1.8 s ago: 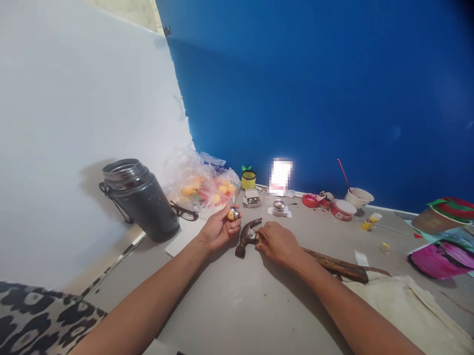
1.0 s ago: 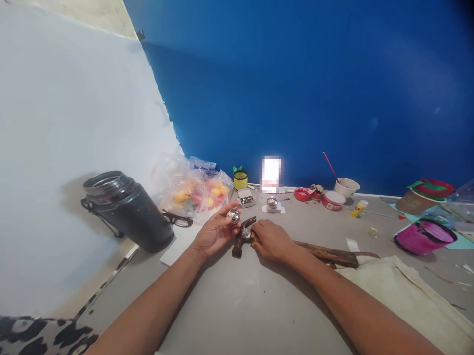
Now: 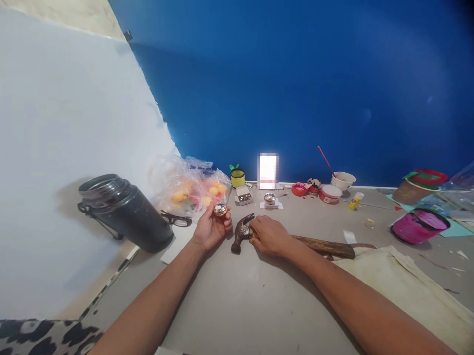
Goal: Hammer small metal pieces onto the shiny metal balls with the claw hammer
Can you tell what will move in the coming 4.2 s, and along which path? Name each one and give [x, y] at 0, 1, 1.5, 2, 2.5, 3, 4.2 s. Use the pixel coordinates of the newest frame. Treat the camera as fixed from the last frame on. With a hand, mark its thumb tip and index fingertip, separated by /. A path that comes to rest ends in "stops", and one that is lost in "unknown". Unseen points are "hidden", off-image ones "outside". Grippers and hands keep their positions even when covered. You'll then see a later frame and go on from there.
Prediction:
shiny metal and yellow ball: [220, 210] [223, 211] [224, 213] [223, 213] [225, 212] [230, 215] [242, 230]
small metal piece: hidden hidden hidden hidden hidden [246, 210] [248, 233]
left hand: [215, 202]/[228, 209] [219, 204]/[230, 210] [219, 203]/[230, 211] [219, 204]/[230, 212] [220, 204]/[231, 212] [229, 210]/[236, 207] [240, 217]/[249, 233]
right hand: [253, 239]/[254, 233] [250, 239]/[254, 234] [243, 199]/[239, 196] unknown

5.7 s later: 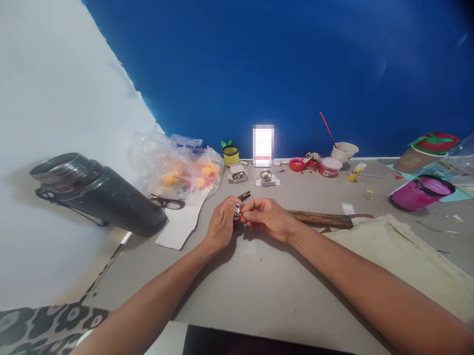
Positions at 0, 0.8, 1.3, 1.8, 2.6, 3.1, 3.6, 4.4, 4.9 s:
claw hammer with wooden handle: [298, 217] [298, 217] [300, 218] [276, 205] [285, 202] [301, 226] stops
shiny metal and yellow ball: [238, 210] [234, 207] [215, 200] [220, 204] [220, 204] [213, 197] hidden hidden hidden
left hand: [238, 199]/[243, 213] [229, 191]/[239, 208] [208, 180]/[219, 195] [216, 183]/[223, 201] [216, 185]/[228, 202] [218, 185]/[218, 192] [240, 177]/[244, 177] stops
right hand: [242, 216]/[245, 214] [241, 213]/[247, 212] [254, 218]/[260, 213] [258, 199]/[258, 202] [254, 201]/[258, 201] [253, 223]/[255, 219] stops

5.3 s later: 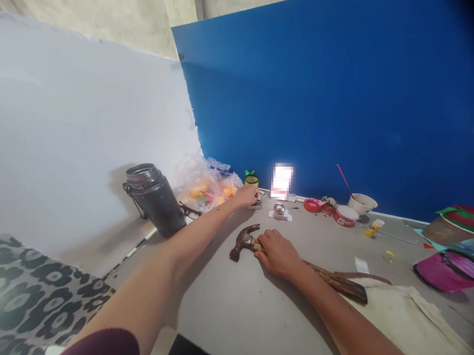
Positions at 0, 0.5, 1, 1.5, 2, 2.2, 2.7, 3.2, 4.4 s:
left hand: [253, 200]/[257, 202] [256, 201]/[259, 202] [255, 234]/[260, 234] [259, 238]/[259, 246] [257, 241]/[258, 232] [257, 232]/[257, 225] [250, 218]/[259, 218] [258, 231]/[261, 221] [261, 236]/[262, 224]
right hand: [259, 253]/[261, 250] [257, 249]/[259, 247] [256, 233]/[258, 230] [257, 240]/[261, 238] [264, 230]/[265, 229] [265, 229]/[266, 229] [264, 230]/[266, 230] [263, 229]/[265, 230] [259, 231]/[263, 234]

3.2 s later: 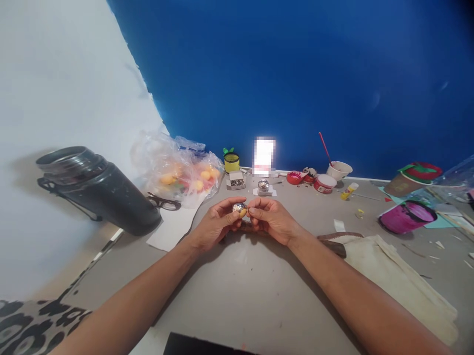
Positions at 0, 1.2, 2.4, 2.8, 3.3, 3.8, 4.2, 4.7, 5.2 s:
claw hammer with wooden handle: [329, 247] [329, 247] [329, 247] [329, 247] [329, 247] [329, 247] [329, 247] [329, 247] [294, 229]
shiny metal and yellow ball: [240, 210] [239, 213] [241, 213] [239, 211] [240, 213] [240, 214] [240, 215] [242, 210] [213, 193]
left hand: [242, 213]/[245, 201] [246, 218]/[246, 204] [245, 215]/[247, 202] [245, 215]/[245, 201] [246, 215]/[246, 203] [246, 220]/[246, 206] [247, 221]/[247, 208] [243, 211]/[244, 200] [221, 197]/[220, 188]
right hand: [247, 211]/[250, 211] [243, 214]/[248, 215] [245, 214]/[252, 213] [245, 213]/[252, 212] [244, 211]/[248, 212] [242, 216]/[249, 215] [242, 219]/[249, 214] [246, 211]/[253, 214] [259, 224]/[260, 223]

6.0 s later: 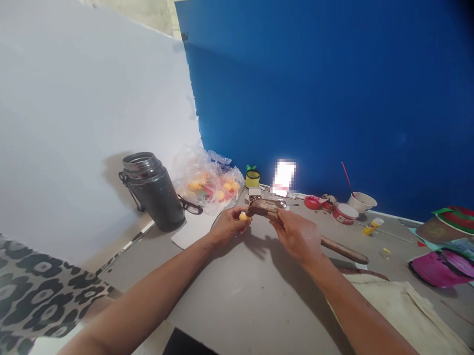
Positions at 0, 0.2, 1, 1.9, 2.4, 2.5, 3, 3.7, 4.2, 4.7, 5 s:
claw hammer with wooden handle: [304, 230] [305, 227] [305, 236] [315, 260] stops
shiny metal and yellow ball: [244, 216] [245, 214] hidden [240, 207] [242, 209] [243, 210] [247, 215] [253, 224] [255, 228] [253, 225] [259, 227]
right hand: [276, 217]/[279, 221] [277, 216]/[280, 218] [275, 221]/[278, 221] [265, 248]/[270, 249] [263, 250]/[266, 246] [263, 250]/[265, 245] [258, 249]/[264, 242] [257, 239]/[257, 220] [253, 237]/[249, 221] [258, 233]/[250, 216] [250, 237]/[256, 217]

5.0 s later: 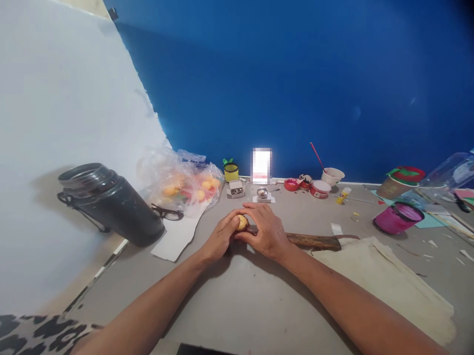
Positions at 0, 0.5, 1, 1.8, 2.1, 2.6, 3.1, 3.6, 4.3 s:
left hand: [240, 217]/[250, 216] [239, 217]/[243, 212] [242, 222]/[240, 216] [241, 219]/[240, 215] [243, 220]/[243, 218] [231, 193]/[230, 197] [238, 191]/[237, 196] [235, 188]/[238, 191] [234, 187]/[236, 189]
right hand: [235, 234]/[238, 213] [239, 227]/[237, 211] [242, 225]/[237, 217] [241, 223]/[239, 217] [241, 222]/[238, 220] [246, 228]/[243, 230] [245, 231]/[244, 236] stops

